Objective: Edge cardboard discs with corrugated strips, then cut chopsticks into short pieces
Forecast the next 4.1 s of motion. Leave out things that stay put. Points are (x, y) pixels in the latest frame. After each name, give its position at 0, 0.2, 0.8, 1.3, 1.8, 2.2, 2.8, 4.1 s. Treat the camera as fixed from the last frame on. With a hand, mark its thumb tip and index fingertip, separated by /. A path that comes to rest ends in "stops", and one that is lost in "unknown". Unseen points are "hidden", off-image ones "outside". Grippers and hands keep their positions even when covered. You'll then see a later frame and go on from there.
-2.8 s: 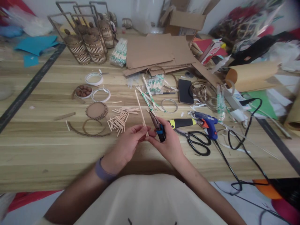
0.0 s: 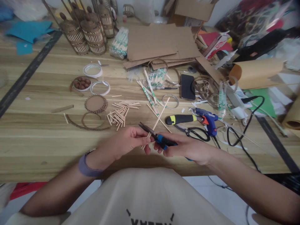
blue-handled needle-nose pliers: (160, 139) (160, 140) (159, 139) (159, 139) (159, 137) (155, 126) (148, 122) (158, 124)
wooden chopstick: (157, 122) (156, 123) (155, 124) (156, 125) (148, 110) (152, 127) (144, 123) (144, 114)
short wooden chopstick pieces: (146, 141) (146, 141) (145, 140) (145, 139) (137, 128) hidden hidden (142, 127)
left hand: (156, 141)/(157, 148) (155, 141)/(152, 153) (151, 137)/(149, 153) (152, 137)/(146, 151) (142, 129)/(136, 141) (141, 132)/(142, 138) (136, 127)/(136, 133) (150, 123)/(148, 128)
right hand: (164, 154)/(151, 145) (165, 156)/(152, 146) (163, 155)/(150, 145) (163, 156)/(152, 146) (157, 148)/(151, 143) (152, 128)/(151, 124) (148, 125)/(149, 124) (147, 129)/(148, 114)

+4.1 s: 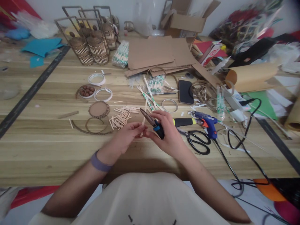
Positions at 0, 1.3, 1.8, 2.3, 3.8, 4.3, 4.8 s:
blue-handled needle-nose pliers: (157, 127) (162, 145) (160, 145) (160, 144) (159, 129) (152, 126) (150, 126)
wooden chopstick: (144, 117) (155, 133) (155, 134) (156, 134) (150, 132) (145, 129) (143, 129)
short wooden chopstick pieces: (142, 131) (148, 145) (148, 145) (148, 146) hidden hidden hidden
left hand: (150, 127)/(148, 132) (154, 144)/(157, 152) (155, 145)/(158, 154) (153, 145)/(152, 158) (141, 136)/(142, 142) (135, 132)/(135, 137) (134, 131)/(134, 137)
right hand: (147, 132)/(148, 118) (158, 157)/(153, 152) (159, 158)/(153, 152) (161, 157)/(156, 153) (155, 131)/(155, 128) (149, 129)/(153, 127) (147, 128)/(151, 126)

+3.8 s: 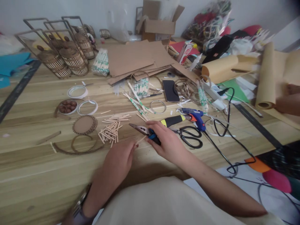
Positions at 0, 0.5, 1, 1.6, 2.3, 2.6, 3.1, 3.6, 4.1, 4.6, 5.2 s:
blue-handled needle-nose pliers: (151, 134) (145, 131) (142, 132) (141, 132) (146, 133) (145, 131) (144, 134) (159, 137) (157, 147) stops
wooden chopstick: (143, 138) (138, 135) (136, 136) (135, 136) (139, 141) (139, 137) (134, 129) (135, 132) (145, 141) (146, 142) (147, 143)
short wooden chopstick pieces: hidden hidden hidden hidden (138, 143) (138, 139) (134, 139) (133, 140) (141, 149) stops
left hand: (134, 145)/(136, 151) (128, 141)/(129, 146) (127, 141)/(128, 147) (125, 142)/(128, 146) (139, 135)/(139, 142) (143, 137)/(145, 143) (141, 131)/(141, 136) (137, 136)/(140, 139) (146, 147)/(150, 155) (148, 148)/(151, 154) (149, 148)/(149, 160)
right hand: (148, 137)/(146, 133) (142, 135)/(145, 132) (140, 134)/(143, 131) (138, 134)/(143, 131) (143, 138)/(135, 123) (142, 136)/(134, 119) (136, 143)/(136, 118) (151, 147)/(152, 144) (158, 160)/(152, 156) (156, 161)/(150, 156) (157, 163)/(151, 158)

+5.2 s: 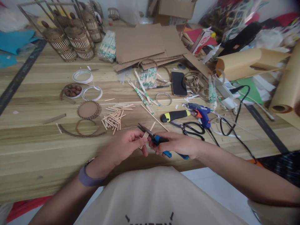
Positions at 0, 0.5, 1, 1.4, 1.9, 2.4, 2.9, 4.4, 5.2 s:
blue-handled needle-nose pliers: (157, 139) (157, 140) (157, 140) (156, 138) (156, 139) (167, 123) (154, 128) (150, 128) (156, 120)
wooden chopstick: (149, 133) (149, 133) (150, 133) (148, 131) (149, 131) (143, 127) (144, 131) (141, 128) hidden
short wooden chopstick pieces: (144, 139) (144, 139) (144, 139) (142, 136) (143, 135) (136, 131) (140, 133) (140, 130) (135, 128)
left hand: (151, 137)/(150, 149) (151, 137)/(152, 146) (149, 137)/(150, 146) (147, 133)/(144, 149) (148, 134)/(143, 148) (139, 132)/(137, 142) (141, 135)/(138, 142) (147, 128)/(148, 133) (116, 117)/(119, 115)
right hand: (157, 152)/(152, 147) (157, 153)/(152, 147) (155, 151)/(153, 148) (155, 149)/(151, 145) (155, 151)/(152, 148) (159, 128)/(158, 124) (149, 129)/(152, 128) (138, 138)/(142, 123) (160, 122)/(158, 121)

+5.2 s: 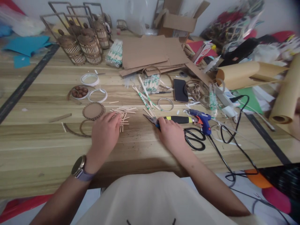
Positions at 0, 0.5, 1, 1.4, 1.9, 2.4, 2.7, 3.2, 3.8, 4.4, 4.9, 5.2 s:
blue-handled needle-nose pliers: (157, 124) (156, 126) (157, 118) (153, 131) (165, 141) (162, 144) (161, 144) (160, 143) (162, 143) (161, 142) (161, 142) (163, 139)
wooden chopstick: (153, 119) (157, 132) (149, 123) (143, 115) (142, 114) (155, 125) (156, 127) (158, 128) (161, 126) (160, 126) (160, 127) (155, 114)
short wooden chopstick pieces: (138, 130) (136, 129) (146, 138) (142, 131) (139, 133) (147, 143) (148, 144) (149, 145) (150, 143) (150, 141) (150, 141) (145, 132)
left hand: (120, 119)/(123, 117) (136, 131)/(139, 132) (149, 135)/(151, 144) (148, 129)/(149, 134) (143, 131)/(145, 133) (152, 142)/(152, 153) (155, 144)/(153, 154) (157, 144)/(155, 153) (155, 143)/(155, 153) (154, 142)/(153, 155) (154, 142)/(150, 155) (147, 133)/(144, 146)
right hand: (161, 126)/(159, 125) (156, 129)/(154, 127) (150, 122)/(151, 119) (143, 140)/(146, 125) (160, 150)/(156, 144) (164, 157)/(155, 152) (164, 156)/(154, 151) (164, 156)/(154, 152) (162, 154)/(157, 150) (160, 153)/(154, 152) (160, 152)/(155, 150) (159, 147)/(156, 145)

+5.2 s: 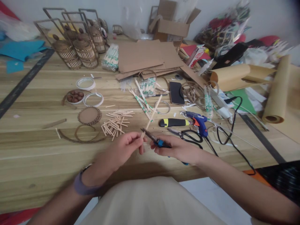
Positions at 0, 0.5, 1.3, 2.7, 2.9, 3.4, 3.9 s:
blue-handled needle-nose pliers: (160, 143) (155, 131) (154, 125) (151, 132) (156, 133) (160, 146) (157, 145)
wooden chopstick: (151, 118) (161, 126) (160, 124) (142, 121) (143, 120) (148, 131) (151, 134)
short wooden chopstick pieces: (142, 136) hidden hidden (140, 134) (139, 135) (142, 143) (143, 146)
left hand: (144, 137)/(141, 151) (138, 137)/(138, 144) (137, 136)/(138, 142) (147, 129)/(148, 136) (145, 131)/(146, 139) (148, 140)/(148, 148) (150, 143)/(149, 155)
right hand: (157, 151)/(153, 149) (150, 133)/(151, 129) (149, 126)/(153, 127) (141, 140)/(143, 123) (146, 142)/(150, 133) (160, 157)/(156, 154) (156, 157)/(150, 154)

